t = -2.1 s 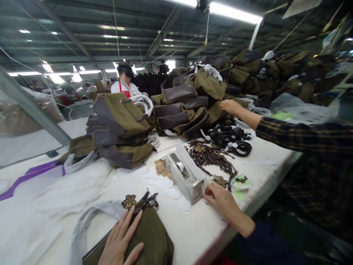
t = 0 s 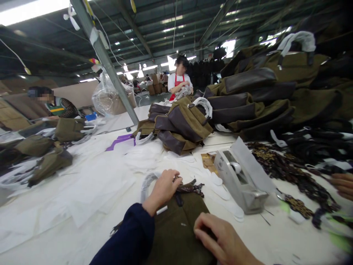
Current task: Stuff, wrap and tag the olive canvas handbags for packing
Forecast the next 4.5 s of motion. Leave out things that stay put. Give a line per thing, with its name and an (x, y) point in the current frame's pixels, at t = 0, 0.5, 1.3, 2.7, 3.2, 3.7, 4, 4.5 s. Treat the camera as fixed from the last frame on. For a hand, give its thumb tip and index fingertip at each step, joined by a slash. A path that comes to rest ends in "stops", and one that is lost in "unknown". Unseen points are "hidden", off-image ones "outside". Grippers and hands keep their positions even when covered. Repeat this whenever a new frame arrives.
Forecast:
leopard-print bear charm with cords: (179, 183) (178, 181) (172, 206) (169, 229) (170, 229) (170, 225) (171, 226) (177, 225)
thin plastic tag loop: hidden (182, 219) hidden (182, 212) (180, 210) (181, 210) (181, 212) hidden
left hand: (182, 179)/(182, 178) (182, 182)/(179, 178) (174, 197)/(171, 199) (176, 215)/(172, 212) (175, 215)/(172, 212) (174, 214)/(172, 209) (174, 213)/(171, 209) (170, 206)/(172, 207)
right hand: (197, 227)/(200, 236) (194, 227)/(195, 234) (194, 214)/(193, 216) (191, 214)/(193, 218) (190, 212)/(189, 215) (190, 210)/(191, 213) (190, 214)/(191, 219) (183, 211)/(183, 213)

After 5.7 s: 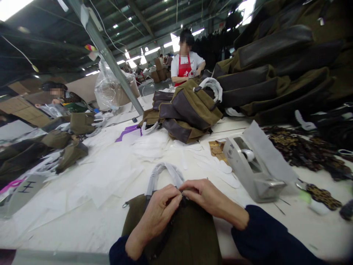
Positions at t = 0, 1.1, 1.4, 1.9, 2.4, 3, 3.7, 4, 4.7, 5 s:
leopard-print bear charm with cords: (181, 199) (181, 198) (180, 198) (178, 200) (178, 204) (180, 213) (196, 215) (197, 214) (198, 207) (199, 205)
left hand: (180, 195)/(178, 207) (178, 201)/(177, 200) (178, 201)/(176, 201) (177, 200)/(180, 196) (177, 196)/(178, 202) (183, 210)/(184, 215) (183, 198)/(185, 197) (180, 191)/(182, 192) (181, 185)/(181, 186) (178, 185)/(180, 187)
right hand: (186, 193)/(182, 195) (190, 205)/(194, 208) (187, 203)/(188, 205) (183, 200)/(185, 200) (183, 196)/(180, 195) (179, 196)/(181, 200) (183, 199)/(190, 202) (183, 200)/(188, 202) unknown

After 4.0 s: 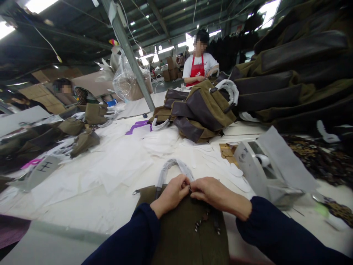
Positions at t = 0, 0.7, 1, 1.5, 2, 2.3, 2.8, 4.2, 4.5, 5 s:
leopard-print bear charm with cords: (205, 211) (207, 205) (207, 203) (207, 203) (201, 188) (205, 202) stops
thin plastic tag loop: hidden hidden hidden (185, 182) (192, 182) (191, 182) (192, 182) stops
left hand: (190, 187)/(191, 188) (192, 181)/(191, 182) (188, 181)/(190, 184) (186, 179)/(185, 182) (187, 175)/(187, 179) (192, 181)/(191, 181) (193, 182)/(191, 184) (191, 177)/(190, 182) stops

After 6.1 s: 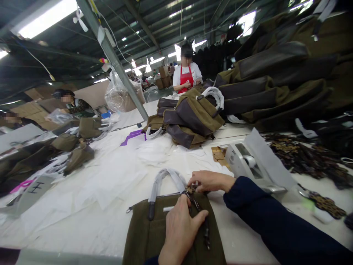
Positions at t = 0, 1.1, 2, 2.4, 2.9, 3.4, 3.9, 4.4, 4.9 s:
leopard-print bear charm with cords: (192, 191) (187, 208) (191, 215) (190, 216) (191, 221) (192, 218) (191, 216) (195, 218) (198, 221)
left hand: (203, 212)/(193, 209) (189, 212)/(189, 214) (189, 209)/(192, 224) (183, 208)/(186, 221) (182, 204)/(180, 212) (191, 219)/(188, 227) (191, 218)/(191, 229) (196, 220)/(192, 230) (200, 223)/(187, 223)
right hand: (198, 191)/(189, 187) (191, 204)/(191, 205) (189, 201)/(191, 200) (191, 212)/(189, 201) (187, 218)/(189, 206) (191, 205)/(189, 203) (198, 231)/(194, 233) (198, 247)/(189, 245) (209, 257)/(197, 253)

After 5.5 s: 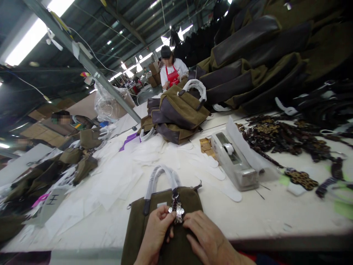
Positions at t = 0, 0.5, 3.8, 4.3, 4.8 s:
white tissue wrapping sheet: hidden hidden (183, 158) (186, 161) (177, 154)
right hand: (192, 237)/(182, 232) (188, 232)/(181, 231) (196, 171)/(192, 156) (195, 163)/(196, 167) (194, 146)/(196, 143)

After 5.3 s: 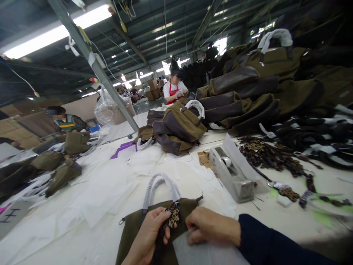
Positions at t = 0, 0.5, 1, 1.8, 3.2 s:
olive canvas handbag with wrapped handles: (163, 232) (163, 232) (163, 232) (169, 230) (165, 197)
leopard-print bear charm with cords: (173, 216) (172, 212) (178, 215) (183, 212) (186, 210)
white tissue wrapping sheet: (201, 252) (183, 243) (184, 240) (190, 240) (177, 235)
left hand: (173, 209)/(173, 218) (173, 204)/(174, 214) (177, 208)/(176, 219) (184, 210)/(182, 214) (184, 211)/(189, 212)
right hand: (192, 246)/(197, 238) (186, 211)/(186, 205) (181, 200)/(181, 197) (191, 202)/(198, 210) (197, 236)/(190, 217)

